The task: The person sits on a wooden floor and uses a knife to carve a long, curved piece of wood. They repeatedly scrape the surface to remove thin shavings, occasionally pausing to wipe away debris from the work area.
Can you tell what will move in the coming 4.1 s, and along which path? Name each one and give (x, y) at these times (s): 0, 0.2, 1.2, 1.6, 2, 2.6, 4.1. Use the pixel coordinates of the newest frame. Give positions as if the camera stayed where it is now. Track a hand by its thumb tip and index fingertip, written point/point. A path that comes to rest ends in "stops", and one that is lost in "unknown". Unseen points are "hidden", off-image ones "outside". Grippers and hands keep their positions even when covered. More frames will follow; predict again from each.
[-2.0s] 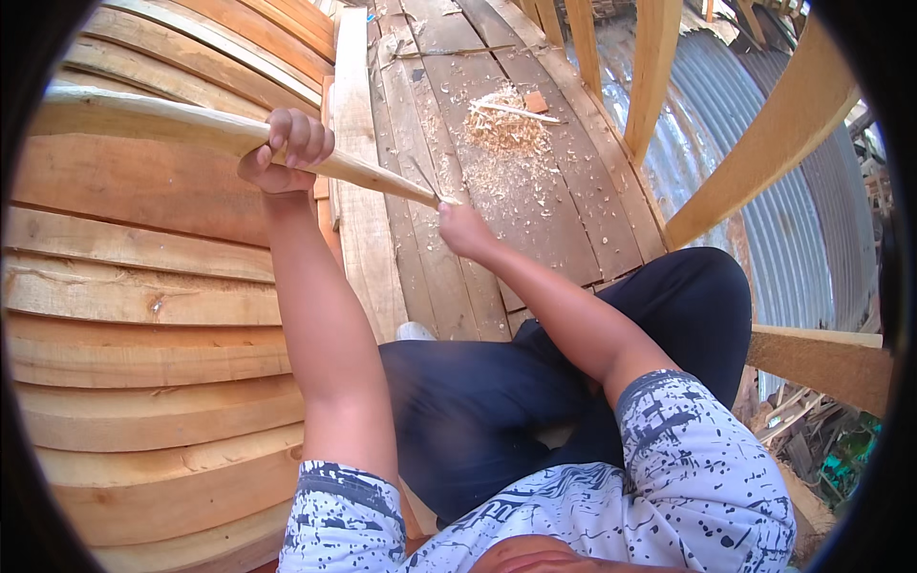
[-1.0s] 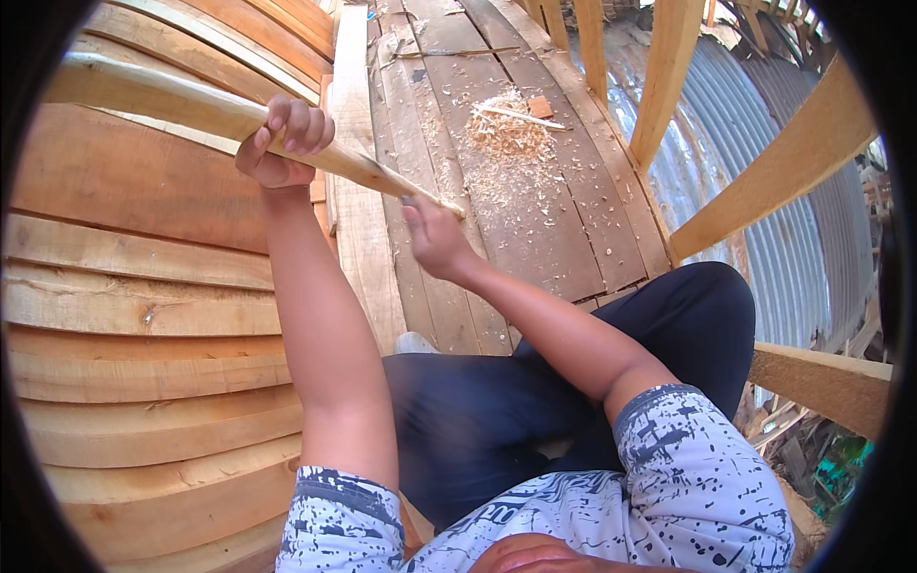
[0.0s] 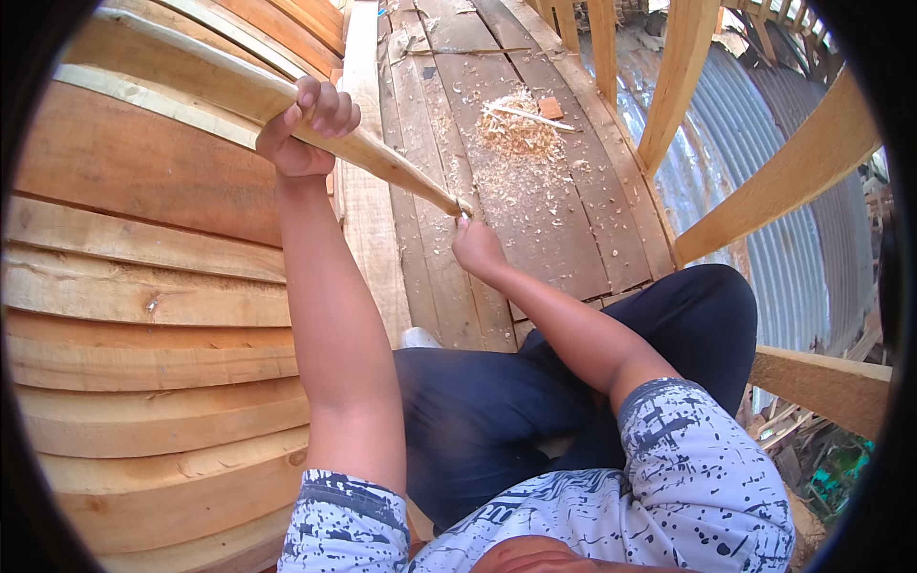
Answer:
long curved piece of wood: (266, 97) (260, 103) (260, 105) (252, 137) (269, 122) (290, 99) (262, 94)
knife: (458, 205) (431, 202) (429, 192) (402, 182) (447, 197) (458, 212) (412, 179)
left hand: (286, 112)/(302, 105) (283, 111)/(297, 105) (288, 112)/(302, 103) (261, 152)/(276, 143) (279, 137)/(298, 127) (308, 104)/(326, 96) (301, 84)/(304, 79)
right hand: (455, 217)/(456, 226) (435, 209)/(433, 212) (441, 206)/(450, 232) (420, 198)/(434, 220) (455, 206)/(467, 223) (454, 212)/(472, 225) (425, 196)/(433, 221)

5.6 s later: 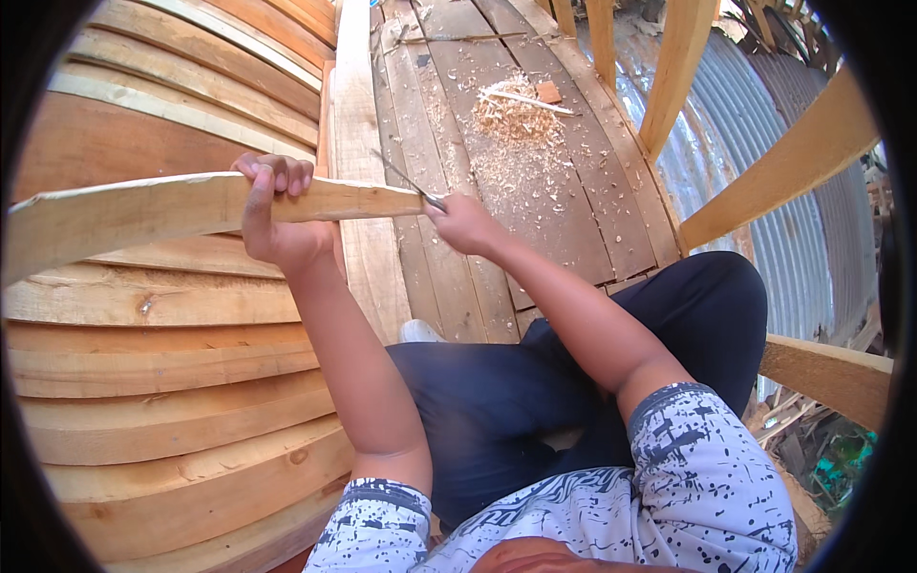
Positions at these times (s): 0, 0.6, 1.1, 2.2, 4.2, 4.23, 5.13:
long curved piece of wood: (222, 202) (217, 226) (224, 246) (258, 253) (266, 234) (266, 233) (243, 227)
knife: (420, 191) (444, 196) (415, 201) (410, 218) (397, 224) (392, 219) (434, 203)
left hand: (263, 170)/(256, 177) (247, 199)/(242, 202) (247, 225)/(241, 223) (236, 281)/(237, 271) (202, 241)/(216, 238) (203, 237)/(216, 234) (208, 214)/(221, 210)
right hand: (429, 210)/(439, 223) (449, 207)/(464, 222) (431, 209)/(458, 229) (422, 221)/(448, 241) (419, 226)/(435, 247) (417, 225)/(433, 247) (437, 213)/(456, 237)

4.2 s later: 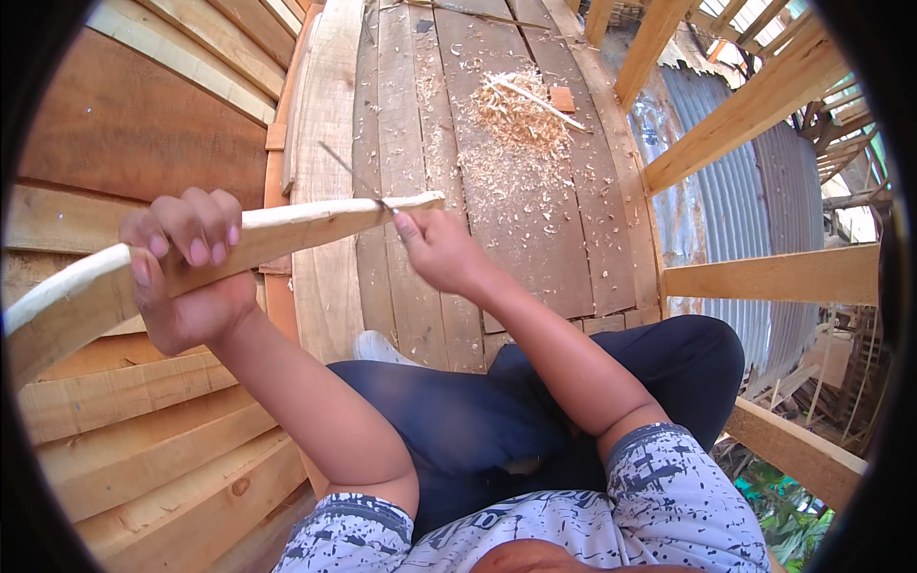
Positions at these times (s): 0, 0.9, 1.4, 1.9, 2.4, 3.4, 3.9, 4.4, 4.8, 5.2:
long curved piece of wood: (236, 245) (203, 242) (207, 267) (203, 280) (199, 280) (211, 288) (207, 286) (206, 239) (205, 250) (190, 281)
knife: (378, 199) (428, 186) (423, 191) (419, 197) (432, 203) (419, 210) (435, 194) (398, 199) (407, 207) (450, 183)
left hand: (138, 254)/(158, 246) (145, 222)/(166, 210) (157, 287)/(170, 263) (167, 313)/(180, 290) (171, 320)/(183, 296) (170, 328)/(181, 305) (177, 329)/(191, 302) (157, 233)/(121, 189) (155, 210)/(130, 214) (125, 264)/(118, 282)
right hand: (409, 212)/(421, 237) (433, 199)/(446, 228) (425, 204)/(441, 227) (427, 212)/(442, 231) (434, 212)/(456, 235) (433, 221)/(449, 232) (448, 215)/(463, 219) (424, 218)/(436, 240) (428, 222)/(440, 242) (461, 200)/(467, 212)

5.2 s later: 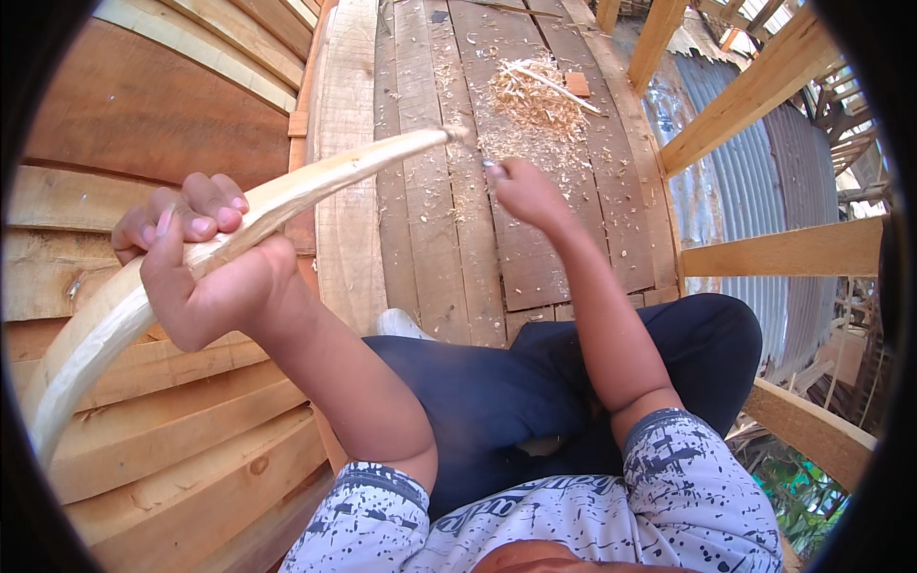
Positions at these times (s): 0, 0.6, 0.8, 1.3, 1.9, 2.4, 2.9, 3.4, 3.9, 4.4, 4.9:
long curved piece of wood: (236, 232) (214, 238) (203, 243) (184, 258) (189, 263) (186, 262) (183, 270) (190, 267) (192, 261) (198, 253) (193, 261)
knife: (480, 158) (484, 161) (483, 226) (517, 177) (453, 236) (470, 170) (453, 149) (441, 119) (456, 59) (484, 67) (421, 110)
left hand: (172, 214)/(161, 235) (162, 234)/(143, 251) (169, 232)/(150, 250) (164, 235)/(144, 244) (168, 238)/(146, 248) (164, 241)/(145, 252) (156, 250)/(136, 256) (153, 254)/(134, 253) (163, 245)/(144, 234) (174, 233)/(152, 218) (174, 243)/(150, 226)
right hand: (491, 173)/(497, 185) (508, 192)/(500, 183) (518, 216)/(503, 205) (548, 201)/(538, 187) (496, 220)/(472, 210) (493, 197)/(476, 178) (478, 176)/(461, 159) (458, 151)/(442, 131) (479, 65)/(472, 62) (510, 67)/(496, 63) (448, 129)/(435, 118)

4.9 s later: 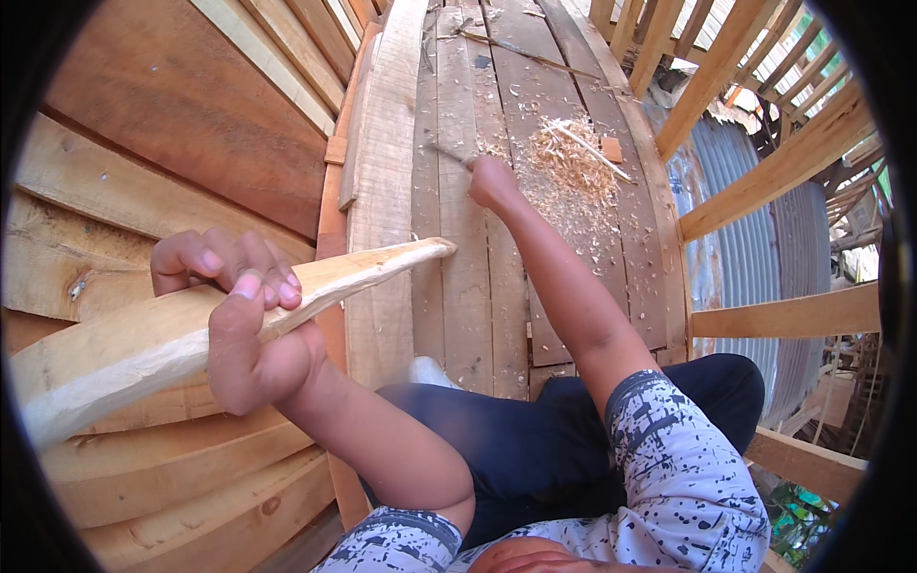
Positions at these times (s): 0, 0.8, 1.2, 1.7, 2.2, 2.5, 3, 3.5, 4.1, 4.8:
long curved piece of wood: (266, 309) (278, 307) (219, 298) (209, 280) (194, 319) (200, 315) (207, 315) (253, 321) (263, 316) (277, 321)
knife: (458, 159) (509, 168) (479, 204) (544, 204) (569, 199) (569, 195) (539, 249) (506, 339) stops
left hand: (244, 284)/(207, 253) (255, 272)/(219, 239) (256, 253)/(224, 229) (252, 238)/(225, 223) (229, 279)/(198, 259) (241, 276)/(208, 253) (241, 275)/(213, 248) (238, 283)/(205, 246) (244, 280)/(216, 249) (252, 285)/(224, 240)
right hand: (484, 183)/(471, 169) (503, 203)/(506, 179) (508, 232)/(498, 206) (558, 245)/(544, 212) (603, 233)/(575, 208) (607, 227)/(575, 200) (591, 262)/(555, 241) (568, 315)/(538, 286) (540, 269)/(521, 224) (499, 189)/(522, 152)

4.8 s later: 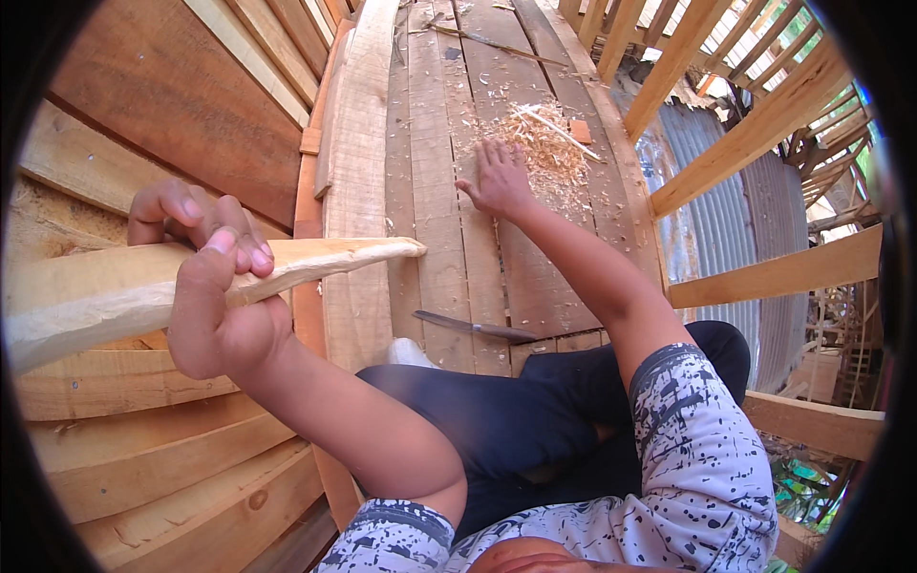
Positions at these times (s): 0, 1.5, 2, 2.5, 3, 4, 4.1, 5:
long curved piece of wood: (236, 278) (243, 259) (251, 246) (258, 227) (253, 246) (262, 245) (262, 237) (246, 259)
left hand: (214, 238)/(190, 195) (173, 229)/(155, 230) (173, 231)/(153, 229) (186, 214)/(163, 211) (177, 234)/(155, 226) (183, 233)/(163, 223) (183, 232)/(162, 222) (178, 243)/(158, 227)
right hand: (461, 182)/(482, 145) (415, 122)/(437, 103) (441, 104)/(460, 82) (460, 97)/(456, 80) (450, 109)/(453, 109) (491, 88)/(486, 84) (486, 88)/(484, 83) (514, 172)/(501, 143)

